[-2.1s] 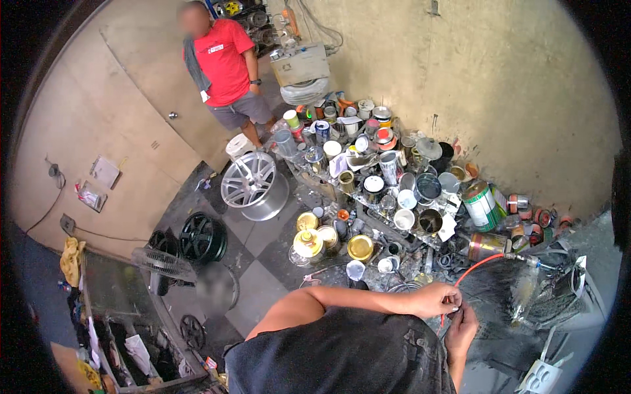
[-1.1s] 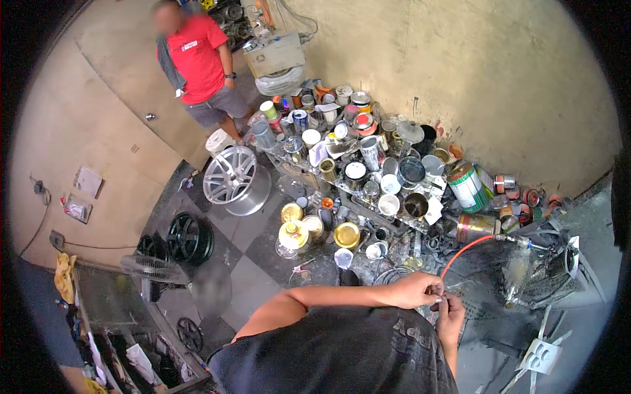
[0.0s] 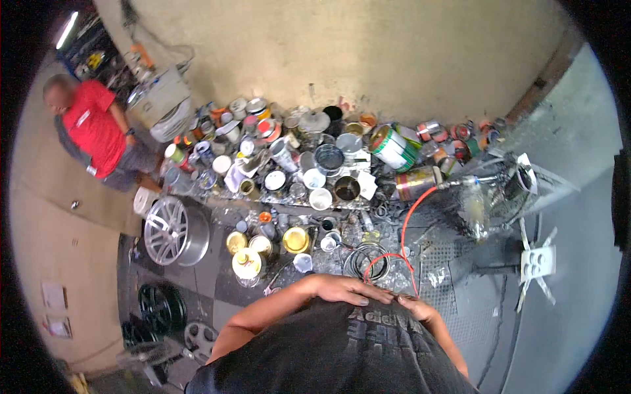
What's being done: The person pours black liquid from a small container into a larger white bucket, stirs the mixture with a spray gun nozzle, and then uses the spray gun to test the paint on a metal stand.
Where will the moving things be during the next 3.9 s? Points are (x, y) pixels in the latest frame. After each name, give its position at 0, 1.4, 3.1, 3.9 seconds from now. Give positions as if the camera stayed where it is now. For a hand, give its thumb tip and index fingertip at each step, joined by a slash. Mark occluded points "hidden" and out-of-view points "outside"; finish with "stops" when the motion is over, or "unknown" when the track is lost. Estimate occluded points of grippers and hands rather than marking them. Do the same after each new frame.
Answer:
left hand: (367, 308)/(386, 304) (512, 179)/(515, 171) (518, 173)/(519, 169) (517, 174)/(518, 170)
right hand: (395, 297)/(384, 296) (531, 172)/(528, 175) (534, 168)/(533, 170) (535, 167)/(534, 168)

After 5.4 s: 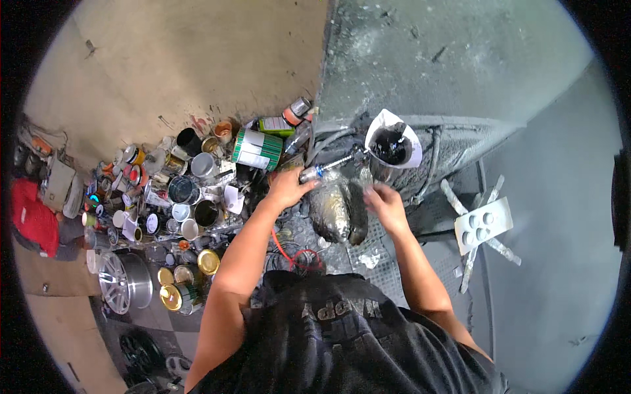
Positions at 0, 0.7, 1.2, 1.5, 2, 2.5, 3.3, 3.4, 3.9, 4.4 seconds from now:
metal spray gun with paint cup: (363, 160) (403, 192) (384, 309) (396, 335) (382, 348) (368, 345) (439, 343) (470, 338) (483, 351) (449, 354)
white paper paint strainer: (392, 142) (451, 181) (438, 306) (451, 339) (418, 345) (399, 337) (473, 336) (501, 335) (511, 356) (485, 348)
red air hose: (286, 256) (314, 295) (331, 352) (330, 377) (360, 375) (349, 370) (388, 376) (395, 378) (405, 390) (423, 376)
left hand: (317, 185)/(304, 174) (356, 247)/(344, 238) (336, 312)/(340, 305) (344, 336)/(351, 326) (370, 328)/(370, 328) (359, 331)/(357, 332) (368, 349)/(368, 351) (366, 356)/(364, 360) (385, 346)/(380, 350) (435, 299)/(431, 306)
right hand: (368, 190)/(365, 193) (384, 193)/(398, 181) (369, 309)/(372, 299) (378, 336)/(378, 328) (371, 360)/(371, 350) (361, 359)/(362, 353) (426, 347)/(427, 339) (459, 341)/(459, 334) (474, 355)/(473, 346) (439, 364)/(434, 356)

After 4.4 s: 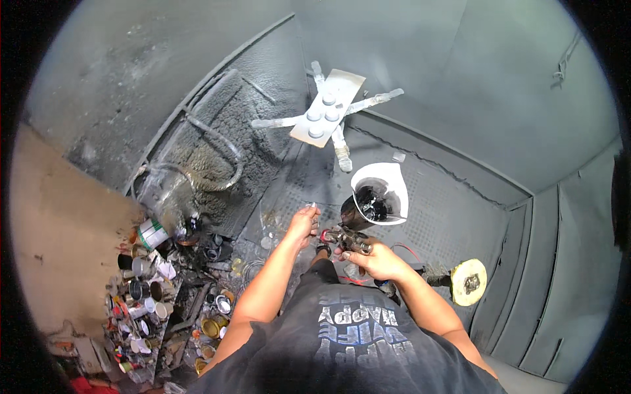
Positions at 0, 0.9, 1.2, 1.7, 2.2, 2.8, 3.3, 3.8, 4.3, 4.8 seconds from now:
metal spray gun with paint cup: (351, 237) (349, 132) (345, 150) (350, 151) (391, 148) (392, 153) (378, 145) (367, 164) (369, 167) (384, 178)
white paper paint strainer: (379, 195) (378, 103) (373, 124) (377, 121) (419, 118) (419, 121) (406, 110) (386, 127) (391, 134) (416, 153)
red air hose: (355, 281) (321, 176) (330, 180) (340, 178) (380, 191) (380, 199) (372, 194) (351, 200) (355, 196) (349, 189)
round silver wheel cap: (315, 131) (319, 133) (321, 142) (324, 145) (350, 132) (346, 139) (331, 155) (333, 168) (333, 174) (319, 128)
left hand: (314, 204)/(318, 212) (323, 140)/(317, 126) (327, 148)/(322, 136) (321, 142)/(323, 138) (336, 129)/(345, 122) (340, 142)/(344, 129) (316, 150)/(326, 149) (332, 166)/(337, 161) (338, 190)/(335, 172) (324, 141)/(317, 127)
right hand: (345, 257)/(339, 253) (340, 140)/(338, 143) (337, 161)/(337, 162) (343, 162)/(342, 166) (383, 158)/(382, 162) (387, 167)/(380, 163) (375, 156)/(368, 155) (365, 179)/(361, 182) (368, 181)/(363, 182) (378, 188)/(375, 188)

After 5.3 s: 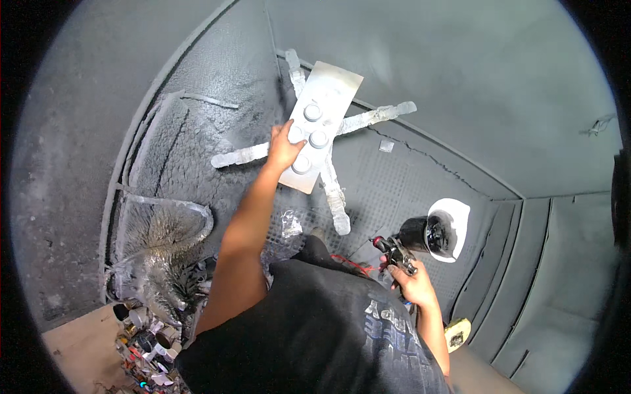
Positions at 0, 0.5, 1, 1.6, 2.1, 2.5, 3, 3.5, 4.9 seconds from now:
metal spray gun with paint cup: (398, 252) (381, 250) (388, 280) (409, 283) (413, 282) (403, 294) (418, 274) (418, 281) (415, 294)
white paper paint strainer: (446, 230) (432, 210) (423, 238) (442, 243) (448, 243) (428, 248) (463, 237) (458, 245) (455, 258)
red air hose: (355, 265) (375, 292) (384, 309) (404, 308) (403, 308) (397, 315) (407, 308) (402, 308) (399, 308)
round silver wheel cap: (295, 136) (323, 222) (331, 267) (358, 264) (352, 258) (355, 265) (346, 266) stops
left hand: (304, 143)/(296, 124) (311, 202)/(319, 201) (333, 268)/(317, 245) (340, 253)/(348, 240) (331, 248)/(344, 239) (334, 254)/(341, 250) (327, 253)/(346, 252) (338, 254)/(349, 245) (354, 264)/(343, 248)
right hand: (391, 267)/(386, 259) (378, 271)/(373, 258) (388, 299)/(379, 287) (405, 299)/(398, 283) (409, 300)/(400, 291) (401, 309)/(394, 296) (414, 293)/(407, 265) (413, 302)/(405, 277) (414, 314)/(406, 291)

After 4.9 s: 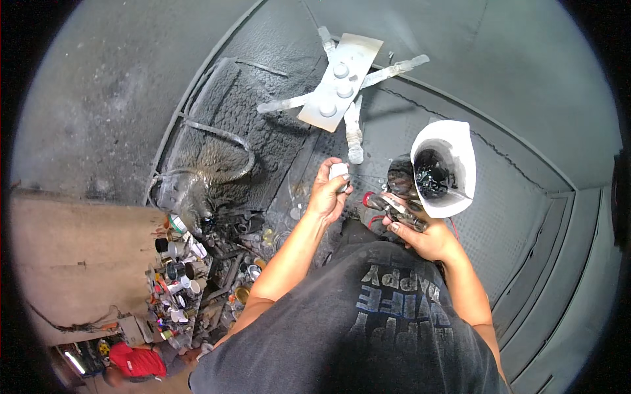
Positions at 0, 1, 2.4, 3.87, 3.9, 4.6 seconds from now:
metal spray gun with paint cup: (396, 206) (404, 195) (384, 170) (408, 193) (411, 191) (404, 199)
white paper paint strainer: (443, 169) (448, 173) (426, 138) (457, 175) (460, 173) (452, 192)
red air hose: (377, 219) (367, 198) (362, 192) (378, 207) (377, 205) (369, 188)
round silver wheel cap: (339, 174) (314, 105) (321, 92) stops
round silver wheel cap: (344, 90) (344, 90) (364, 158) (374, 177) (371, 176) (346, 87)
left hand: (347, 177)/(338, 160) (320, 116)/(313, 97) (362, 152)/(371, 152) (370, 166)/(378, 165) (368, 167)/(376, 166) (354, 98)/(347, 83)
right hand: (392, 229)/(387, 201) (396, 207)/(392, 203) (374, 185)/(374, 188) (398, 208)/(398, 200) (399, 205)/(399, 196) (394, 210)/(394, 210)

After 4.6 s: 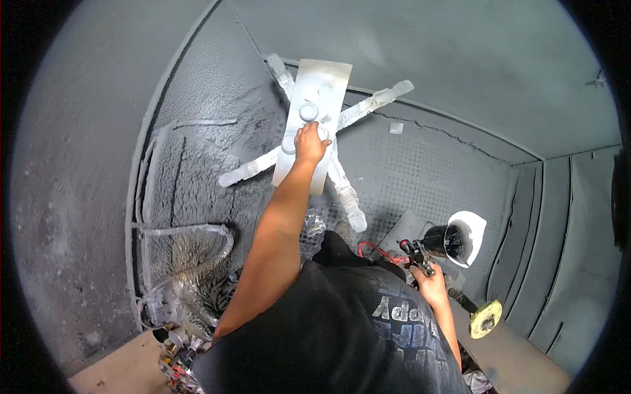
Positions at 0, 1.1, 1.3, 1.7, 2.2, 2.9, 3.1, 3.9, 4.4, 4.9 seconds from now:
metal spray gun with paint cup: (419, 255) (415, 245) (412, 265) (423, 270) (421, 254) (424, 267) (424, 259) (433, 241) (421, 266) (421, 267)
white paper paint strainer: (463, 239) (455, 212) (445, 228) (455, 228) (464, 224) (471, 257) (473, 248) (494, 220) (473, 246) (473, 251)
red air hose: (381, 252) (391, 263) (394, 281) (409, 284) (392, 272) (383, 249) (381, 248) (396, 291) (408, 307) (380, 271)
round silver wheel cap: (309, 112) (363, 221) (370, 234) (375, 242) (374, 242) (312, 107) stops
left hand: (329, 141)/(316, 124) (354, 206)/(367, 212) (355, 216)/(373, 223) (372, 250)/(380, 226) (370, 253)/(379, 228) (316, 114)/(310, 96) (332, 123)/(331, 118) (428, 281)/(423, 277) (391, 264)/(391, 253) (303, 181)/(304, 176)
right hand: (412, 269)/(412, 268) (411, 262)/(411, 263) (411, 282)/(411, 282) (420, 285)/(412, 277) (414, 271)/(408, 261) (414, 281)/(411, 273) (416, 272)/(413, 267) (432, 270)/(424, 263) (426, 296)/(416, 275) (412, 281)/(406, 270)

